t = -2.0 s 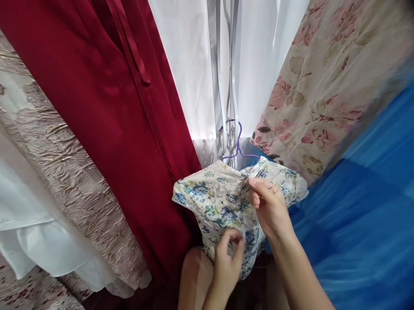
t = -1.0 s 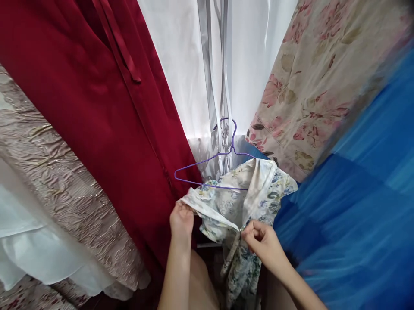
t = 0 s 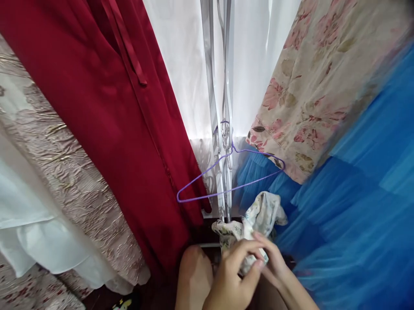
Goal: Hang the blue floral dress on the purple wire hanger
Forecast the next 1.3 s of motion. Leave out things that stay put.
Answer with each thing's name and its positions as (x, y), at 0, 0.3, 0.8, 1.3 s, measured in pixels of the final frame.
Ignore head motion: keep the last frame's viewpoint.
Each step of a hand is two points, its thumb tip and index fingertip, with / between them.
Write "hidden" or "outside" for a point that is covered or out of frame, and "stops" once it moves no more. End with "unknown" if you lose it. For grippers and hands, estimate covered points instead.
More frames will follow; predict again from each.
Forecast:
blue floral dress: (256, 226) (250, 279) (255, 257) (222, 232)
left hand: (258, 265)/(265, 251) (244, 263)/(240, 237) (202, 247)/(206, 248) (174, 176)/(181, 171)

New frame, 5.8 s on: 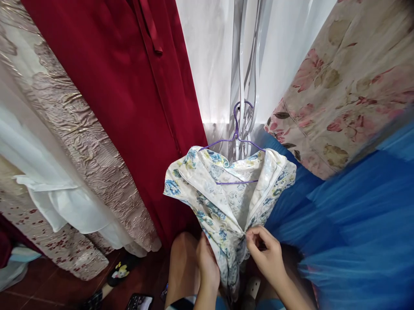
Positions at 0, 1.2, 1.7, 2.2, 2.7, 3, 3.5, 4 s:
blue floral dress: (228, 207) (236, 204) (244, 213) (233, 192) (245, 215) (260, 256) (246, 259) (308, 250)
left hand: (202, 234)/(205, 232) (245, 262)/(245, 270) (246, 166)/(249, 164) (164, 143)/(167, 143) (206, 199)/(207, 199) (260, 232)/(262, 240) (239, 229)/(239, 239) (234, 278)/(232, 260)
right hand: (248, 236)/(248, 241) (252, 158)/(249, 162) (257, 167)/(253, 168) (247, 193)/(247, 201) (258, 234)/(259, 244) (253, 267)/(249, 243) (256, 263)/(246, 272) (323, 189)/(330, 187)

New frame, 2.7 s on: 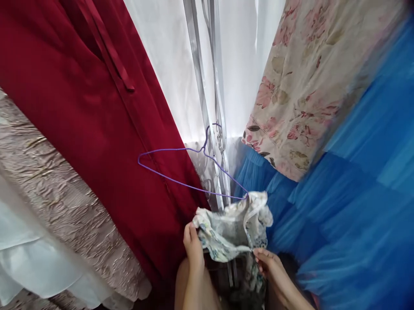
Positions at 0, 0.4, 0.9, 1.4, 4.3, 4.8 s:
blue floral dress: (238, 232) (256, 278) (240, 286) (295, 260) hidden hidden
left hand: (195, 223)/(197, 223) (252, 249)/(255, 258) (231, 251)/(234, 262) outside/(229, 290) unknown
right hand: (253, 251)/(256, 262) (250, 293)/(244, 264) (249, 288)/(242, 301) (294, 194)/(299, 192) unknown

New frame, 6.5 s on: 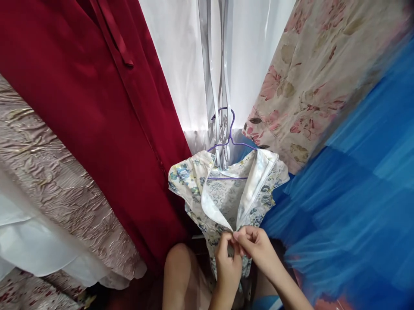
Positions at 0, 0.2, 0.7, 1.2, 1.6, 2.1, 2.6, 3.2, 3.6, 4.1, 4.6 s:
blue floral dress: (226, 200) (221, 200) (225, 196) (224, 194) (219, 198) (220, 198) (237, 209) (229, 195) (241, 217) (236, 237) (251, 272)
left hand: (235, 239)/(237, 245) (239, 250)/(242, 253) (234, 244)/(234, 240) (237, 247)/(238, 244) (237, 247)/(238, 250) (237, 246)/(236, 252) (230, 188)/(230, 175) (151, 151)/(157, 157) (198, 191)/(200, 194) (274, 256)/(279, 268) (242, 253)/(238, 236)
right hand: (233, 229)/(239, 244) (239, 203)/(240, 217) (235, 242)/(236, 244) (239, 239)/(244, 246) (247, 217)/(251, 222) (238, 158)/(244, 158) (244, 169)/(252, 179) (240, 199)/(250, 209) (259, 223)/(267, 235) (244, 224)/(244, 237) (253, 251)/(237, 245)

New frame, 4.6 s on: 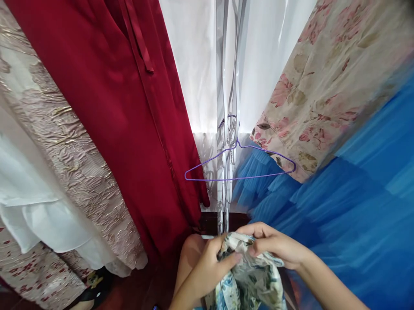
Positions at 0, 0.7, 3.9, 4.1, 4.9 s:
blue floral dress: (247, 277) (222, 219) (206, 225) (208, 220) (210, 215)
left hand: (240, 258)/(237, 240) (175, 177)/(186, 173) unknown
right hand: (251, 256)/(235, 248) (257, 187)/(255, 173) (224, 241)/(230, 258) (226, 239)/(230, 242) (225, 239)/(228, 248)

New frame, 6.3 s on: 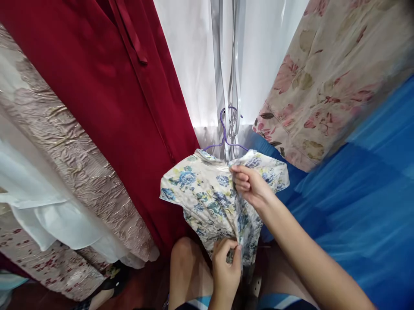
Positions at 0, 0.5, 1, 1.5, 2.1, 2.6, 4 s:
blue floral dress: (220, 198) (227, 200) (222, 188) (237, 219) (266, 281) (245, 222) (231, 206)
left hand: (237, 245)/(239, 252) (219, 200)/(215, 184) (170, 138)/(179, 143) (205, 189)/(208, 195) (268, 292)/(268, 275) (219, 216)/(217, 214) (181, 159)/(183, 162)
right hand: (233, 168)/(239, 172) (232, 171)/(235, 179) (230, 184)/(235, 189) (236, 232)/(238, 241) (285, 306)/(287, 309) (256, 151)/(261, 155) (273, 163)/(279, 174)

